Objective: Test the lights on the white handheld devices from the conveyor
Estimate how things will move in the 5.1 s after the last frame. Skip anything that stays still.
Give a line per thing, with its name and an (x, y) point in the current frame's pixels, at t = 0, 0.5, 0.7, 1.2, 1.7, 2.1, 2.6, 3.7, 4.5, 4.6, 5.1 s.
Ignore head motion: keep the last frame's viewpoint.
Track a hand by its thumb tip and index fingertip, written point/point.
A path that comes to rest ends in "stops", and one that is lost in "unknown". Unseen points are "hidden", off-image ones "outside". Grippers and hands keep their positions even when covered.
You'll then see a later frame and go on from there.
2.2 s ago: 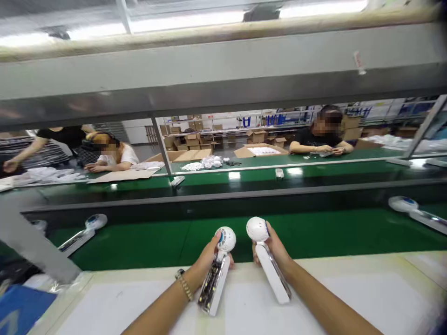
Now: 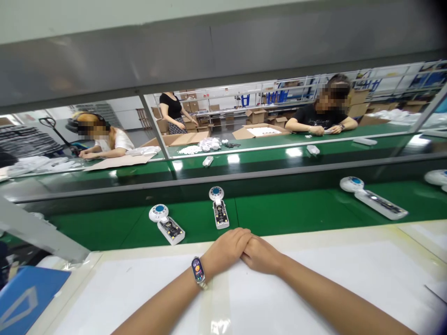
white handheld device with round head: (374, 198) (374, 198) (374, 198) (374, 198) (374, 198) (374, 198) (374, 198) (270, 208) (230, 243) (229, 243) (234, 242)
left hand: (247, 245)/(254, 236) (244, 244)/(253, 239) (241, 245)/(252, 237) (240, 244)/(251, 237) (241, 244)/(252, 237) (241, 244)/(253, 237) (239, 244)/(252, 237) (234, 233)/(235, 216) (225, 228)/(233, 211) stops
right hand: (241, 252)/(228, 247) (240, 251)/(226, 251) (241, 252)/(227, 251) (241, 252)/(227, 250) (241, 251)/(227, 249) (242, 251)/(228, 247) (241, 252)/(228, 247) (271, 209)/(274, 206) (241, 237)/(232, 230) stops

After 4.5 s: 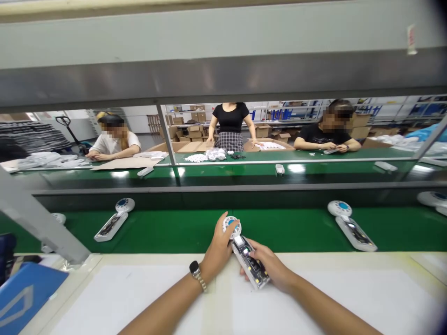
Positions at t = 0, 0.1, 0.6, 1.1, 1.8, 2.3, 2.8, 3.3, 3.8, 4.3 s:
white handheld device with round head: (245, 253) (245, 253) (250, 252) (251, 251) (253, 250) (255, 252) (254, 252) (273, 224) (272, 215) (263, 216)
white handheld device with round head: (351, 226) (351, 226) (351, 226) (351, 226) (351, 226) (351, 226) (351, 226) (351, 226) (250, 226) (237, 224)
left hand: (230, 240)/(239, 222) (230, 240)/(239, 222) (231, 240)/(239, 220) (229, 239)/(239, 219) (227, 240)/(237, 220) (227, 239)/(236, 220) (228, 239)/(237, 220) (238, 239)/(232, 217) (244, 250)/(242, 229) (233, 239)/(230, 220)
right hand: (247, 251)/(237, 242) (246, 252)/(238, 242) (246, 253)/(238, 242) (245, 251)/(238, 239) (246, 258)/(237, 242) (246, 259)/(239, 244) (247, 260)/(238, 241) (267, 234)/(265, 216) (265, 224)/(272, 213) (258, 240)/(254, 225)

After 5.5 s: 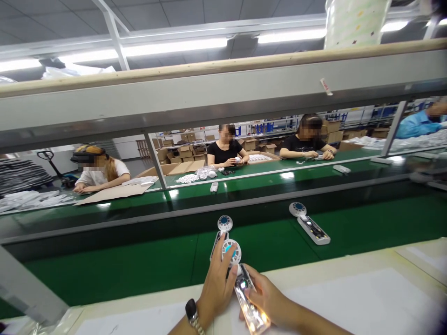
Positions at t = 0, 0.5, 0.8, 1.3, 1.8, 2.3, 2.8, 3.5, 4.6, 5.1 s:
white handheld device with round head: (244, 287) (246, 286) (245, 286) (245, 286) (247, 285) (247, 284) (248, 278) (260, 230) (238, 231) (238, 231)
white handheld device with round head: (309, 224) (309, 224) (309, 224) (309, 224) (309, 224) (309, 224) (309, 224) (225, 236) (266, 252) (250, 281)
left hand: (234, 266)/(236, 244) (233, 265)/(235, 243) (234, 264)/(235, 242) (234, 263)/(236, 243) (234, 262)/(236, 243) (234, 262)/(236, 242) (234, 262)/(233, 241) (233, 265)/(229, 243) (249, 290)/(253, 262) (230, 259)/(231, 241)
right hand: (243, 288)/(235, 267) (244, 285)/(237, 266) (244, 285)/(238, 265) (245, 294)/(235, 264) (245, 293)/(235, 265) (244, 293)/(235, 266) (246, 282)/(240, 258) (263, 244)/(270, 230) (258, 250)/(251, 242) (247, 284)/(235, 263)

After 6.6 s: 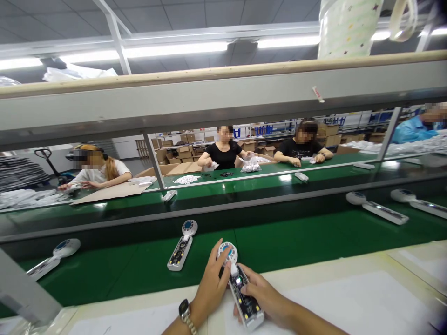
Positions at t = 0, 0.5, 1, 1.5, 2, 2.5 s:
white handheld device with round head: (239, 286) (240, 285) (239, 285) (239, 284) (238, 263) (218, 239)
right hand: (242, 291)/(231, 267) (238, 294)/(231, 266) (239, 294)/(232, 265) (239, 291)/(233, 263) (245, 267)/(241, 252) (242, 269)/(235, 259)

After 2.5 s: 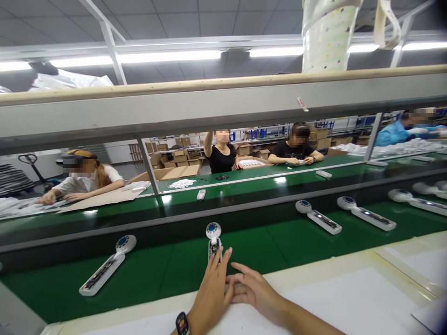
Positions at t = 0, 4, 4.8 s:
left hand: (228, 278)/(231, 251) (242, 299)/(247, 273) (242, 297)/(247, 273)

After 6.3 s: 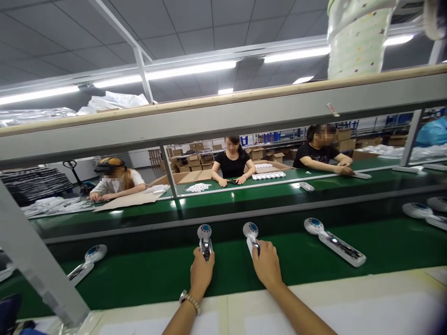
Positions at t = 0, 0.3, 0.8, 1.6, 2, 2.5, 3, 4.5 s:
white handheld device with round head: (205, 243) (206, 243) (218, 239) (235, 268) (238, 274) (240, 276) (240, 276) (245, 280)
white handheld device with round head: (253, 242) (248, 243) (234, 248) (264, 274) (264, 273) (264, 275) (266, 278) (272, 281)
left hand: (211, 251)/(202, 248) (207, 247)/(202, 246) (223, 254)/(218, 244) (239, 267)/(236, 257) (242, 274)/(241, 263) (244, 276)/(243, 265) (248, 280)/(245, 266) (252, 285)/(249, 267)
right hand: (257, 247)/(257, 244) (251, 250)/(255, 244) (237, 259)/(238, 255) (260, 266)/(259, 258) (261, 275)/(256, 259) (259, 273)/(256, 261) (261, 278)/(256, 259) (266, 281)/(261, 265)

